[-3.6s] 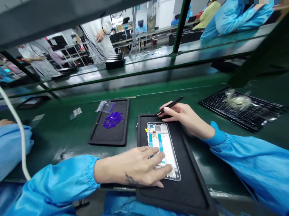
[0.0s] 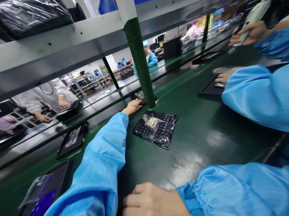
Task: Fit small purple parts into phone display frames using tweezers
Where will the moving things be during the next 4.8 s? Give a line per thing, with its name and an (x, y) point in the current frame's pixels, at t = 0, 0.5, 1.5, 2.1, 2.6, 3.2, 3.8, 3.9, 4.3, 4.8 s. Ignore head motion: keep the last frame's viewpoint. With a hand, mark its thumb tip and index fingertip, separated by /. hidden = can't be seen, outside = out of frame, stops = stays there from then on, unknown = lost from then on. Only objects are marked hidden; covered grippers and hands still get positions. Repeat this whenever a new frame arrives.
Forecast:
black tweezers: hidden (134, 186) (90, 160) (89, 159) (90, 159) (91, 158) (60, 175) (64, 176) (63, 184) (62, 186)
black foam tray: (138, 97) (110, 127) outside outside stops
phone display frame with blue strips: (140, 95) (102, 126) outside outside stops
left hand: (142, 108)/(141, 104) (99, 146)/(99, 144) outside (27, 202)/(30, 204) (39, 200)/(38, 206) (28, 204)/(29, 207) (53, 201)/(60, 197) (53, 202)/(61, 197) (52, 206)/(61, 202) (52, 211)/(60, 204)
right hand: outside (124, 177)/(110, 180) (80, 168)/(86, 163) (80, 167)/(89, 161) (79, 168)/(89, 161) (81, 167)/(88, 161) (52, 180)/(59, 176) (54, 185)/(62, 180) (53, 195)/(61, 194) (52, 197)/(61, 196)

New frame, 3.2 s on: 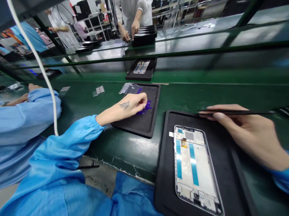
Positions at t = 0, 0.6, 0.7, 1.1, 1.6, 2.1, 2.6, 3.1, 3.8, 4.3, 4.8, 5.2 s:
black tweezers: (235, 112) (229, 109) (231, 112) (212, 118) (207, 118) (211, 114) (223, 110) (213, 114) (214, 113) stops
phone display frame with blue strips: (195, 167) (195, 167) (195, 167) (195, 167) (195, 167) (195, 167) (197, 169) (193, 165) (210, 169) (213, 168) (211, 169) (211, 169)
left hand: (145, 105)/(144, 107) (174, 119)/(179, 121) (172, 120)/(178, 121) (174, 123)/(179, 125) (172, 125)/(179, 126) (174, 120)/(178, 122) outside/(211, 181) (192, 203)/(209, 183) outside/(200, 173) outside/(204, 173) outside/(205, 178) outside/(205, 178)
right hand: (211, 112)/(203, 109) (214, 107)/(204, 106) (209, 112)/(200, 111) (193, 118)/(188, 121) (190, 119)/(186, 122) (199, 113)/(193, 117) (212, 107)/(204, 113) (199, 113)/(198, 118) (199, 115)/(195, 117) stops

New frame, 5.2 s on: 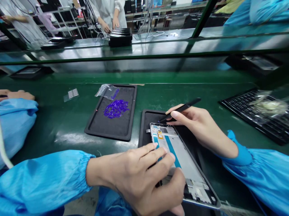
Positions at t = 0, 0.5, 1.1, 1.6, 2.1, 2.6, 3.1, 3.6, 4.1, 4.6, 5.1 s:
black tweezers: (181, 109) (176, 116) (180, 112) (177, 113) (177, 112) (178, 111) (177, 115) (178, 114) (183, 107) (204, 95) outside
black foam tray: (174, 163) (174, 163) (174, 163) (174, 163) (174, 163) (174, 163) (174, 163) (174, 163) (174, 163) (172, 170) (163, 106)
phone display frame with blue strips: (178, 161) (179, 161) (179, 162) (180, 163) (180, 163) (181, 163) (180, 164) (180, 164) (168, 159) (158, 148) (156, 101)
left hand: (187, 213)/(175, 170) (189, 215)/(176, 169) (186, 214)/(176, 169) outside/(178, 171) outside/(177, 170) outside/(176, 170) outside/(176, 171) outside/(177, 172) (171, 204)/(172, 176) outside/(148, 212) (160, 131)/(152, 125)
right hand: (170, 112)/(166, 113) (167, 118)/(162, 119) (168, 117)/(163, 119) (165, 117)/(162, 119) (165, 116)/(162, 118) (165, 115)/(162, 116) (166, 118)/(161, 122) (167, 118)/(162, 121) (172, 111)/(167, 112) (192, 94)/(186, 98) (287, 89)/(249, 89)

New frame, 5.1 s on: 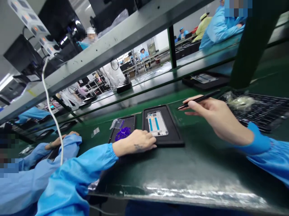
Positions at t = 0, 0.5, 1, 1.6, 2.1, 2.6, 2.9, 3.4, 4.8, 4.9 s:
black tweezers: (199, 100) (183, 142) hidden hidden (198, 107) (163, 116) (165, 117) (167, 117) stops
black foam tray: (160, 126) (145, 102) (134, 104) stops
phone display frame with blue strips: (157, 124) (143, 101) (133, 103) stops
black foam tray: (205, 80) (205, 80) (205, 80) (190, 91) (164, 136) (172, 172) (166, 170) (155, 159) stops
phone display frame with blue strips: (205, 78) (205, 78) (205, 78) (187, 88) (162, 128) (168, 156) (165, 163) (162, 167) stops
left hand: (155, 146)/(149, 142) (142, 111)/(141, 108) (183, 95)/(182, 93) (185, 101)/(185, 98) (161, 158)/(156, 155) (168, 181)/(163, 176) (168, 192)/(165, 197) (127, 131)/(128, 133) (128, 133)/(127, 135) (125, 132)/(125, 134)
right hand: (186, 101)/(183, 103) (177, 141)/(168, 142) unknown

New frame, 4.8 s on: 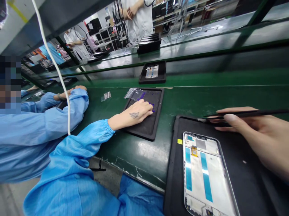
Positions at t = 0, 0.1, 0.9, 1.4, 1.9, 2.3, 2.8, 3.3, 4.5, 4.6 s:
black tweezers: (246, 115) (245, 114) (246, 116) (248, 115) (281, 111) (279, 121) (284, 120) (251, 129) (237, 140) (236, 140)
left hand: (152, 112)/(150, 114) (150, 110)/(148, 112) (167, 118)/(166, 120) (199, 118)/(194, 125) (201, 117)/(195, 124) (206, 123)/(194, 128) (208, 130)/(199, 133) (205, 132)/(200, 129) (201, 118)/(205, 125) (200, 118)/(205, 126)
right hand: (222, 114)/(215, 117) (223, 114)/(215, 117) (223, 114)/(215, 116) (228, 112)/(218, 114) (260, 108)/(240, 107) (251, 118)/(236, 113) (254, 118)/(238, 113) (227, 126)/(216, 126) (213, 139)/(202, 134) (212, 139)/(201, 135)

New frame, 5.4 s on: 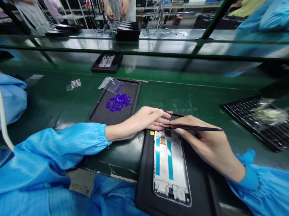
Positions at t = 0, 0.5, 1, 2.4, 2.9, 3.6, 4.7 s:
black tweezers: (192, 128) (191, 121) (191, 124) (204, 113) (198, 114) stops
left hand: (166, 109)/(172, 117) (166, 110)/(173, 117) (166, 110)/(173, 117) (176, 118)/(165, 126) (178, 118)/(169, 126) (176, 116)/(173, 124) (168, 122)/(164, 128)
right hand: (176, 129)/(168, 124) (176, 121)/(170, 122) (175, 125)/(167, 123) (190, 112)/(184, 112) (189, 112)/(181, 114) (193, 110)/(184, 112) (187, 115)/(181, 115)

